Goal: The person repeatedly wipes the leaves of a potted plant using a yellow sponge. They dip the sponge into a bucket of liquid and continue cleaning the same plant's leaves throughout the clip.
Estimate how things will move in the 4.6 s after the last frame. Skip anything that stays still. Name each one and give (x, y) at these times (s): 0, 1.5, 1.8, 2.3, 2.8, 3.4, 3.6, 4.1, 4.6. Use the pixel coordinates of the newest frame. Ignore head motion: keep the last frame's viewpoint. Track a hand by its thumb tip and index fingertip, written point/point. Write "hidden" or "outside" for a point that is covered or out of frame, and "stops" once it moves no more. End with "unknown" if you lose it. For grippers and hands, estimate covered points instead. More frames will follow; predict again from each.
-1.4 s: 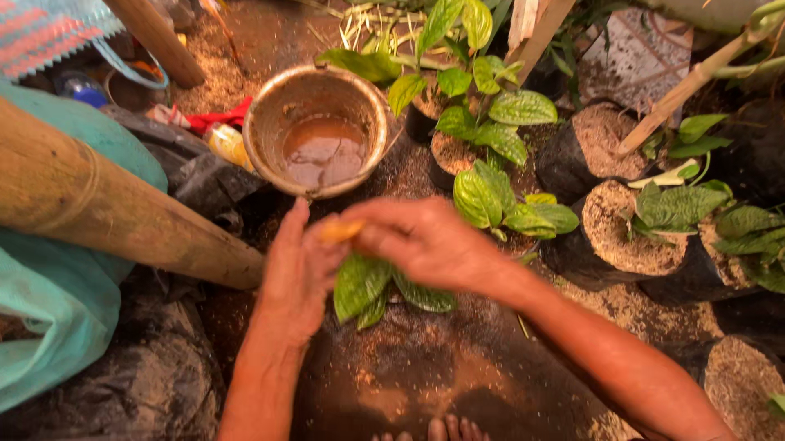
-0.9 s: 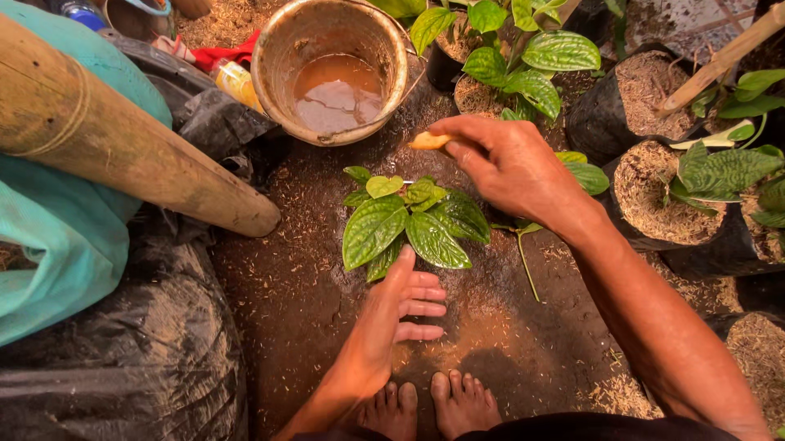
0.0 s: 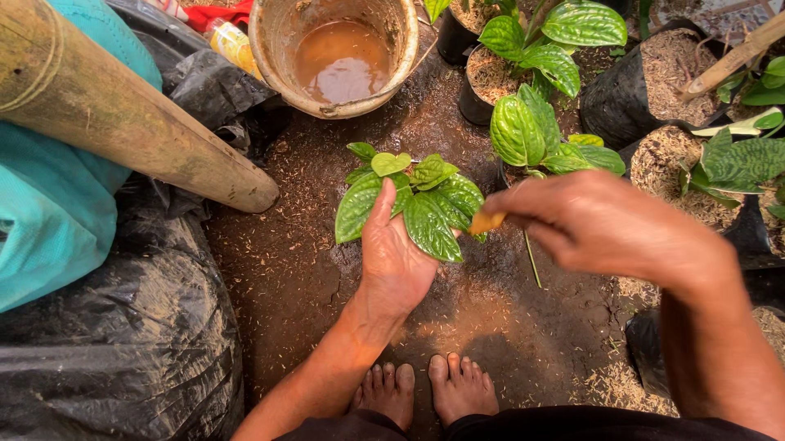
yellow sponge: (486, 222) (444, 269) (405, 167) (468, 213) (365, 195) (372, 196) (345, 247) (565, 165) (466, 299)
left hand: (380, 178)/(437, 171) (344, 181)/(423, 159) (344, 181)/(421, 156) (309, 224)/(376, 223) (285, 193)/(376, 179) (278, 195)/(384, 172) (263, 208)/(366, 180) (407, 270)/(414, 267) (352, 251)/(382, 245)
right hand: (518, 221)/(480, 206) (499, 292)/(447, 267) (438, 194)/(411, 158) (500, 233)/(472, 199) (392, 222)/(372, 183) (392, 220)/(375, 179) (383, 285)/(355, 257) (586, 172)/(587, 141) (503, 303)/(469, 282)

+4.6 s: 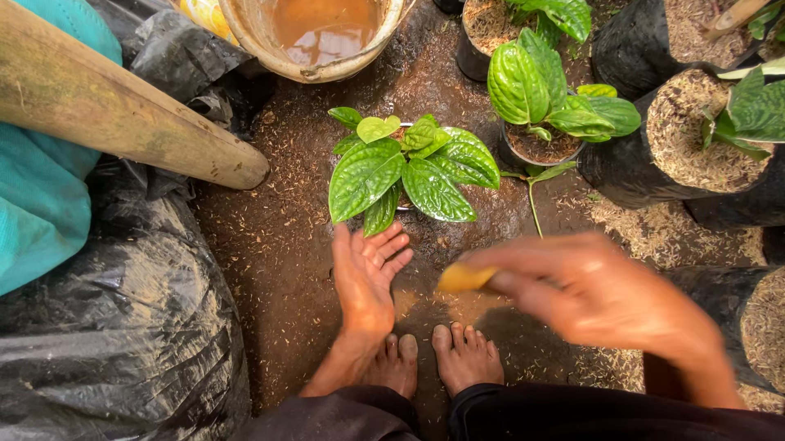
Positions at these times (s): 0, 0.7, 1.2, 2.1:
yellow sponge: (465, 278) (408, 222) (371, 186) (488, 151)
left hand: (345, 230)/(377, 222) (356, 201)/(371, 182) (290, 213)/(371, 174) (368, 207)/(422, 197)
right hand: (505, 282)/(467, 260) (391, 209)/(371, 179) (389, 206)/(370, 176) (521, 177)/(511, 139)

